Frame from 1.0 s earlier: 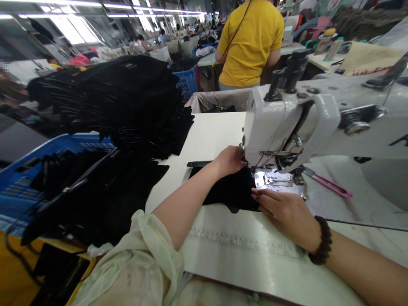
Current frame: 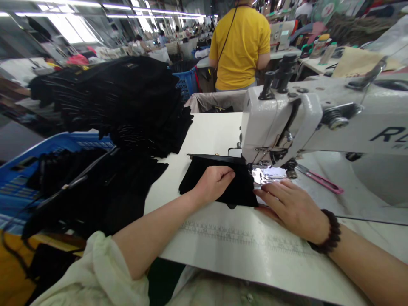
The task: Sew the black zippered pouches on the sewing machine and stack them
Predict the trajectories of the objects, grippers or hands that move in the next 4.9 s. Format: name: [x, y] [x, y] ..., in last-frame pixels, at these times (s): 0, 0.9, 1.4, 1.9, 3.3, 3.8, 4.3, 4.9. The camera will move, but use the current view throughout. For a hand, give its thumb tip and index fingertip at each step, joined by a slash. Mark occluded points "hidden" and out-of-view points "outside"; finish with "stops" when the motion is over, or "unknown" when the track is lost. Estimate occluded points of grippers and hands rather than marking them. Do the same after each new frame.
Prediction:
black zippered pouch: [218, 179] [216, 176] [219, 172] [218, 172] [217, 155] [217, 154] [216, 158] [217, 160]
left hand: [234, 173]/[233, 184] [246, 195]/[251, 193] [249, 192]/[251, 190] [251, 196]/[250, 194] [243, 178]/[247, 175] [244, 176]/[246, 174] [244, 178]/[245, 176] [231, 169]/[233, 159]
right hand: [258, 197]/[255, 190] [257, 202]/[254, 207] [259, 206]/[254, 201] [259, 208]/[256, 204] [254, 200]/[252, 188] stops

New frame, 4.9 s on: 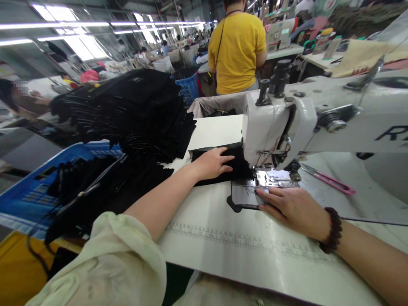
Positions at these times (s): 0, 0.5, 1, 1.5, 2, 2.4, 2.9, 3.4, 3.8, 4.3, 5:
black zippered pouch: [221, 164] [239, 225] [235, 218] [235, 215] [237, 217] [235, 217] [235, 216] [235, 216] [234, 205] [233, 185] [231, 165]
left hand: [235, 173]/[237, 162] [248, 212]/[244, 199] [253, 214]/[258, 195] [251, 253]/[259, 241] [258, 267]/[265, 261] [259, 270]/[263, 263] [259, 277]/[253, 270] [258, 278]/[264, 263] [255, 259]/[262, 248] [249, 221]/[256, 216] [245, 192]/[252, 188]
right hand: [261, 205]/[257, 193] [266, 220]/[261, 210] [264, 224]/[267, 223] [285, 288]/[267, 268] [284, 292]/[274, 281] [282, 293]/[274, 282] [281, 294]/[278, 289] [283, 285]/[281, 294] [278, 267]/[273, 271] [270, 230]/[265, 235] [261, 199]/[258, 192]

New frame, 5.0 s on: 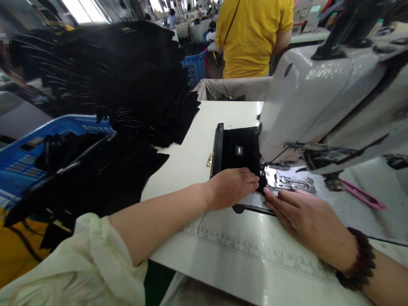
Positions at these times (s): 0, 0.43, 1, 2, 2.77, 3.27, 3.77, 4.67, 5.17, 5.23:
black zippered pouch: [237, 157] [236, 146] [236, 147] [225, 202] [225, 197] [226, 176] [227, 176] [226, 166] [227, 160] [227, 159]
metal swing-away seam guide: [282, 184] [282, 184] [282, 184] [282, 184] [282, 184] [291, 195] [301, 208] hidden hidden hidden
left hand: [250, 190]/[257, 186] [252, 175]/[256, 173] [253, 176]/[254, 175] [259, 241]/[267, 214] [254, 226]/[264, 217] [252, 195]/[263, 189] [249, 201]/[259, 197] [251, 195]/[257, 188] [254, 183]/[257, 178] [254, 183]/[257, 177]
right hand: [271, 202]/[265, 193] [269, 200]/[264, 189] [269, 201]/[264, 191] [280, 243]/[283, 228] [294, 234]/[273, 224] [281, 196]/[275, 182] [301, 213]/[300, 205] [274, 195]/[269, 196] [275, 191]/[266, 180] [275, 191]/[266, 180]

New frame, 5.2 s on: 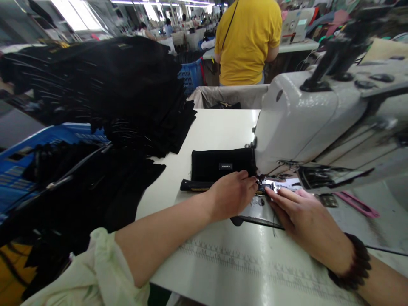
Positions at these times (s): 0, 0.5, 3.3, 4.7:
black zippered pouch: [224, 171] [225, 170] [226, 115] [226, 115]
left hand: [252, 193]/[255, 187] [252, 194]/[255, 188] outside/[227, 299] outside/[259, 273]

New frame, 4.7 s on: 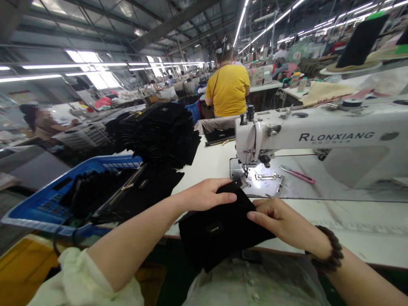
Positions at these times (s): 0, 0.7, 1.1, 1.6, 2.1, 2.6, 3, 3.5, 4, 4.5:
black zippered pouch: [220, 224] [215, 216] [211, 210] [214, 205] [221, 201] [224, 204] [226, 205] [223, 201] [228, 186] [228, 188]
left hand: [237, 197]/[237, 192] [232, 182]/[230, 186] [227, 176]/[218, 185] [235, 180]/[231, 185] [239, 180]/[237, 184] [242, 182]/[241, 183] [239, 179]/[239, 182] [237, 175]/[235, 177] [241, 167]/[240, 167] [242, 168]/[242, 168]
right hand: [248, 216]/[271, 231] [250, 219]/[274, 232] [244, 216]/[267, 230] [241, 206]/[250, 229] [253, 197]/[251, 200] [254, 198]/[251, 202] [257, 201]/[255, 206] [256, 195]/[252, 200] [254, 188]/[251, 192] [255, 189]/[253, 194]

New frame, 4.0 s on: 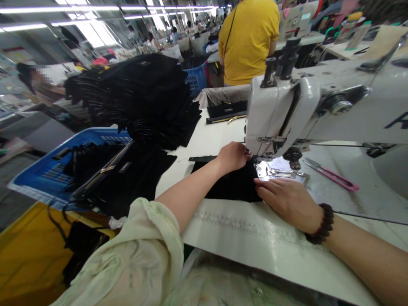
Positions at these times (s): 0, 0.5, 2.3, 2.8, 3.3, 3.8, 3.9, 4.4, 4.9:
black zippered pouch: [228, 180] [227, 183] [225, 175] [221, 171] [221, 171] [223, 170] [223, 170] [223, 163] [223, 164]
metal swing-away seam guide: [305, 181] [305, 181] [305, 181] [278, 188] [270, 173] stops
right hand: [263, 191]/[258, 193] [265, 193]/[259, 197] [260, 188]/[252, 184] [273, 187]/[277, 185] [262, 195]/[258, 195] [260, 198]/[263, 205] [260, 199]/[264, 205] [258, 198]/[259, 198] [259, 201]/[259, 196]

